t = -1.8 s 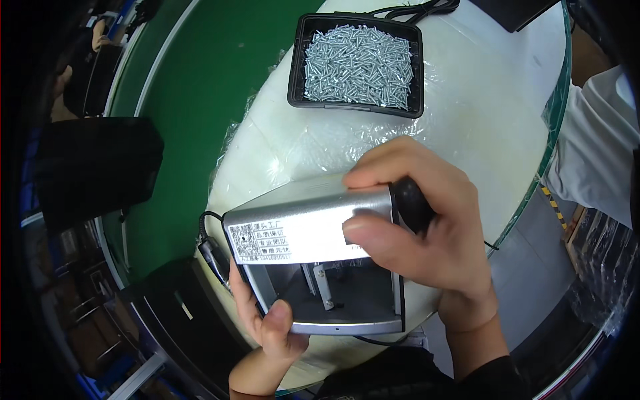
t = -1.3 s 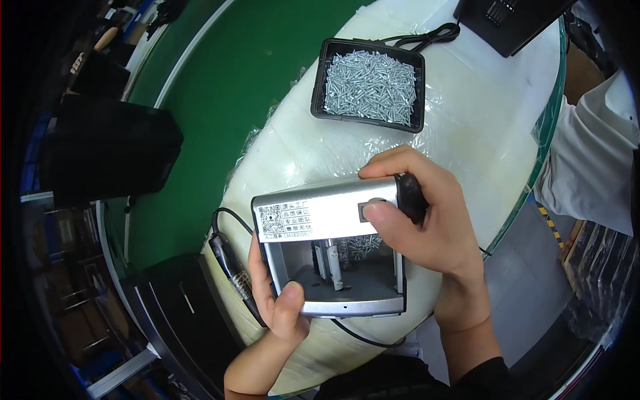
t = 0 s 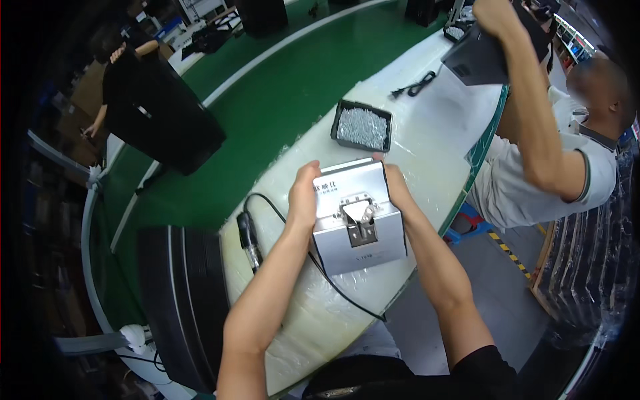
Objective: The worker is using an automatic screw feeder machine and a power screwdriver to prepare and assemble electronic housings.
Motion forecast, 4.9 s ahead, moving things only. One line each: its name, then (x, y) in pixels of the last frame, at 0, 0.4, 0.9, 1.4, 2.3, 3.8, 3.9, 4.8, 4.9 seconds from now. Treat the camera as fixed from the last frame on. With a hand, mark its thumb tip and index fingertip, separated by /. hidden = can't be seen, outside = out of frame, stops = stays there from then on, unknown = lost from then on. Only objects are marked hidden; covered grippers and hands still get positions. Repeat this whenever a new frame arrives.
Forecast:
silver automatic screw feeder: (357, 213) (355, 215) (344, 229) (349, 216) (353, 233) (350, 201) stops
small black-handled manual screwdriver: hidden hidden hidden (384, 193) (396, 189) (323, 327) (321, 330) (370, 283) (391, 269)
left hand: (318, 168)/(322, 160) (317, 180)/(319, 161) (319, 253)/(302, 206) (321, 256)/(305, 204) (323, 239)/(307, 202) (302, 255)/(300, 239) (305, 261)/(302, 247) (299, 319)/(301, 314) (308, 324)/(311, 320)
right hand: (379, 153)/(374, 175) (381, 149)/(372, 171) (381, 188)/(369, 191) (381, 191)/(368, 191) (375, 179)/(370, 187) (330, 310)/(325, 304) (309, 341)/(301, 336) (353, 285)/(345, 287) (374, 267)/(364, 269)

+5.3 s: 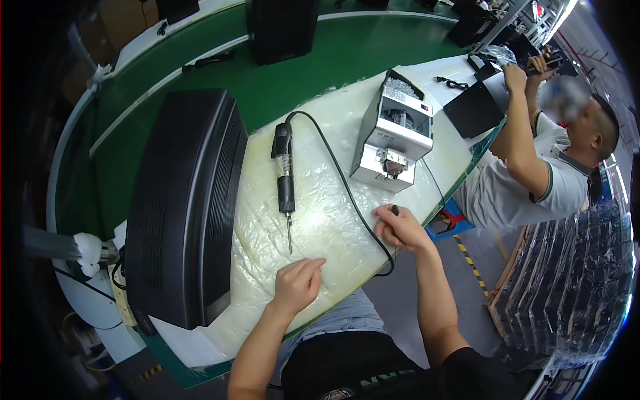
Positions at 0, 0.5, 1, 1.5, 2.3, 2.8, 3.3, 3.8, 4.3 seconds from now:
small black-handled manual screwdriver: (395, 211) (403, 222) (412, 226) (425, 170) (413, 157) stops
left hand: (317, 267)/(322, 261) (371, 275)/(374, 270) (371, 278)/(370, 277) (361, 273)/(368, 267) (357, 267)/(363, 262) stops
right hand: (380, 209)/(374, 216) (404, 202)/(392, 207) (418, 205)/(404, 214) (432, 163)/(433, 159) (408, 149)/(413, 149) (404, 155)/(411, 153) (400, 153)/(409, 152) (401, 156)/(410, 154) (404, 158)/(411, 157)

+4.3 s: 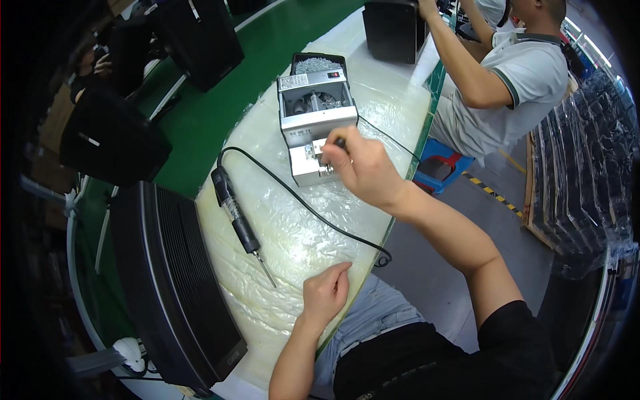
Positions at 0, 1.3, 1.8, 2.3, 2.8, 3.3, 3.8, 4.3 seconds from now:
silver automatic screw feeder: (316, 124) (316, 124) (316, 124) (316, 124) (316, 124) (317, 124) (318, 130) (321, 142)
small black-handled manual screwdriver: (338, 146) (332, 148) (338, 145) (378, 139) (365, 107) (360, 139) (361, 142) (366, 138)
left hand: (344, 272)/(348, 265) (343, 271)/(348, 264) (342, 270)/(347, 263) (340, 269)/(345, 262) (304, 238)/(305, 224) (286, 103)/(288, 98) (284, 107)/(288, 98) (284, 98)/(294, 101)
right hand: (324, 150)/(334, 143) (318, 154)/(328, 148) (322, 151)/(330, 141) (373, 100)/(373, 109) (345, 103)/(353, 87) (347, 108)/(351, 103) (349, 105)/(346, 99) (353, 92)/(354, 96)

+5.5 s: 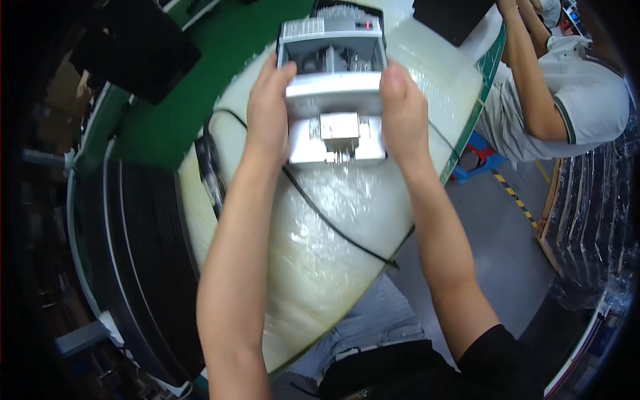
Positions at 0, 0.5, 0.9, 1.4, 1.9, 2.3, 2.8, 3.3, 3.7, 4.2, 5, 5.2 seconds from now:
silver automatic screw feeder: (334, 90) (331, 84) (332, 83) (319, 91) (318, 89) (319, 89) (333, 90) (340, 92) (339, 99) (331, 89) stops
small black-handled manual screwdriver: hidden (396, 96) (401, 104) (394, 98) (394, 100) (394, 100) (397, 99) (397, 47) (382, 43) (461, 83) (381, 72) (363, 69)
left hand: (289, 64)/(298, 45) (285, 85)/(284, 74) (284, 87)/(283, 82) (265, 107)/(269, 109) (263, 102)/(271, 102) (269, 97)/(270, 100) (283, 86)/(285, 74) (294, 80)/(293, 59) (297, 84)/(292, 69) (290, 139)/(281, 119) (334, 234)/(341, 226) (319, 201)/(322, 191)
right hand: (382, 71)/(383, 59) (387, 91)/(387, 74) (394, 106)/(389, 87) (374, 119)/(382, 80) (375, 114)/(382, 83) (375, 113)/(384, 80) (384, 95)/(385, 77) (367, 34)/(372, 48) (360, 35)/(369, 45) (456, 56)/(447, 67) (352, 79)/(365, 60) (335, 77)/(347, 58)

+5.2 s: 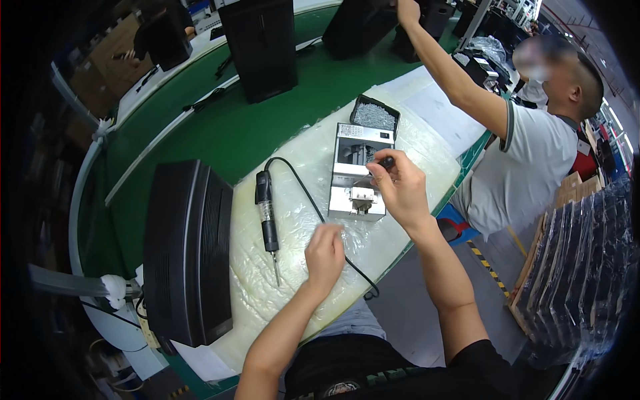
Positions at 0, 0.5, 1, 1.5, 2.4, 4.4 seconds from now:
small black-handled manual screwdriver: (383, 166) (374, 166) (370, 173) (375, 172) (353, 217) (415, 255)
left hand: (337, 234)/(340, 228) (346, 199)/(342, 190) (346, 198)/(343, 189) (347, 198)/(344, 188) (349, 200)/(346, 190) (323, 127)/(321, 129)
right hand: (369, 167)/(377, 158) (365, 167)/(370, 163) (361, 170)/(365, 167) (371, 162)/(373, 164) (352, 222)/(354, 219) (417, 255)/(422, 245)

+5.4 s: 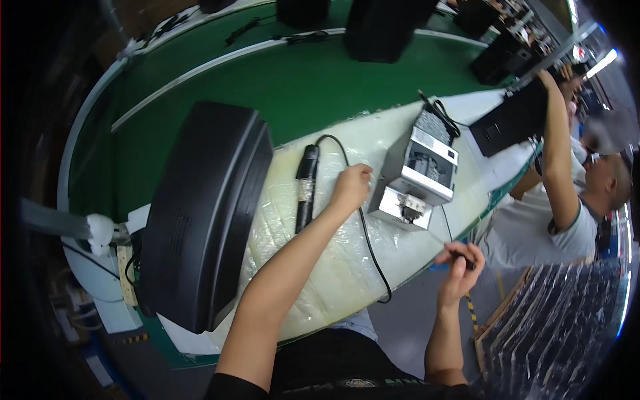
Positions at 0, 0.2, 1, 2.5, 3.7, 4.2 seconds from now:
small black-handled manual screwdriver: (455, 254) (457, 226) (427, 181) (411, 174) (415, 166) (411, 170)
left hand: (366, 176)/(369, 173) (363, 196)/(367, 188) (384, 208)/(385, 196) (411, 186)/(406, 177) (408, 189)/(419, 161) (392, 200)/(393, 193)
right hand: (462, 259)/(470, 245) (455, 225)/(468, 213) (416, 184)/(424, 178) (420, 188)/(418, 178) stops

